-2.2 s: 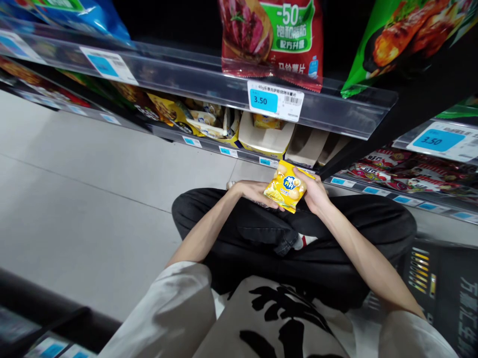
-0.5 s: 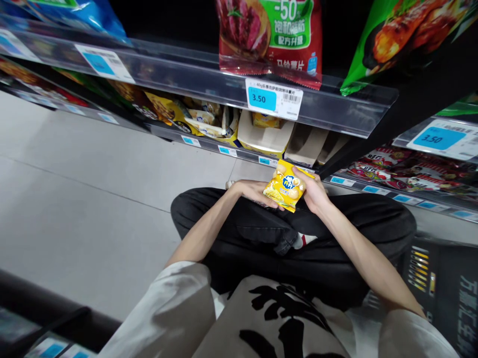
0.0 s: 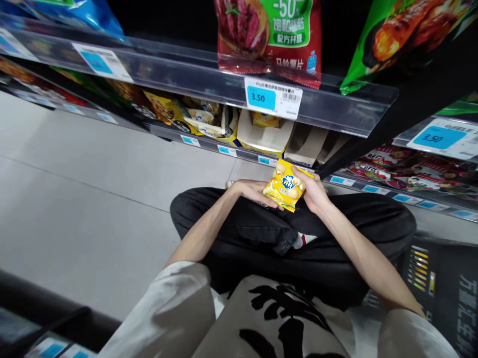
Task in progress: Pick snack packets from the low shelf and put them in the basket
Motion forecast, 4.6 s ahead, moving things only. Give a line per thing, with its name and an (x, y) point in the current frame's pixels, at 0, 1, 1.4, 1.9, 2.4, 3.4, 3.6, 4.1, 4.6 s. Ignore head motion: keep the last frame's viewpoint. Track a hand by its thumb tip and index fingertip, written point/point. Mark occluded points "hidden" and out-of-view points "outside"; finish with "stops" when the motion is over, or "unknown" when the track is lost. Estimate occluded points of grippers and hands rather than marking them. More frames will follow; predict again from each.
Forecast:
small yellow snack packet: (285, 185) (285, 185) (285, 186) (285, 186) (287, 183) (294, 171) (294, 166) stops
left hand: (274, 210)/(284, 207) (273, 209)/(284, 206) (273, 211)/(283, 206) (274, 211)/(284, 206) (276, 208)/(285, 206) (283, 190)/(282, 186) (281, 181)/(284, 178) (280, 181)/(282, 171) (280, 177)/(277, 176)
right hand: (293, 167)/(292, 168) (292, 167)/(292, 167) (292, 167)/(291, 168) (292, 167)/(292, 168) (295, 166)/(294, 168) (307, 156)/(303, 157) (306, 157)/(304, 158) (301, 162)/(305, 160) (315, 155)/(304, 157)

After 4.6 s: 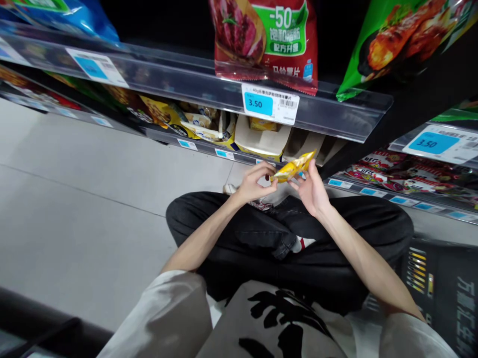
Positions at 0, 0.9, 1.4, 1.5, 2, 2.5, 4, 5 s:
small yellow snack packet: (293, 168) (305, 182) stops
left hand: (278, 181)/(275, 180) (291, 209)/(300, 211) stops
right hand: (312, 160)/(302, 161) (332, 156)/(299, 148) (330, 156)/(296, 150) (330, 156)/(296, 151) (330, 156)/(295, 150) (325, 156)/(294, 152) stops

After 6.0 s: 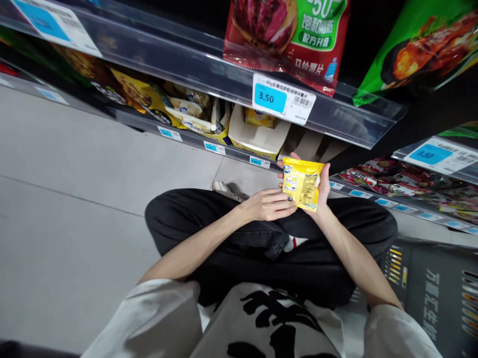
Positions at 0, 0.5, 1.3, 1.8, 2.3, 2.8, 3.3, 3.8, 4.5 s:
small yellow snack packet: (302, 183) (298, 185) (298, 186) (298, 186) (297, 186) (300, 185) (300, 181) (300, 179) (292, 169)
left hand: (290, 207)/(296, 211) (292, 206)/(299, 207) (291, 211)/(295, 214) (291, 211)/(298, 214) (291, 209)/(296, 213) (293, 210)/(295, 213) (290, 199)/(299, 194) (286, 194)/(290, 194) (289, 187)/(291, 179)
right hand: (325, 157)/(292, 152) (318, 161)/(288, 156) (318, 159)/(289, 154) (318, 159)/(289, 155) (318, 160)/(288, 157) (322, 157)/(295, 152) (320, 155)/(296, 152) (308, 160)/(299, 152) (308, 161)/(309, 159)

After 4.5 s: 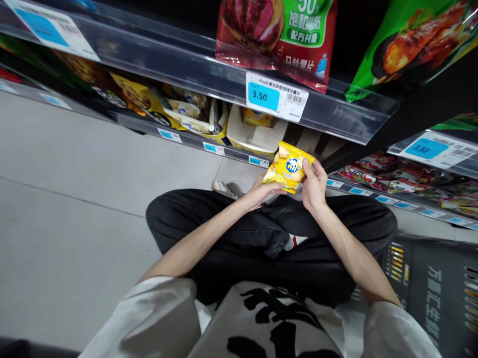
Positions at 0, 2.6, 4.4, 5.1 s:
left hand: (288, 185)/(290, 177) (292, 191)/(288, 187) (292, 194)/(290, 182) (292, 194)/(290, 182)

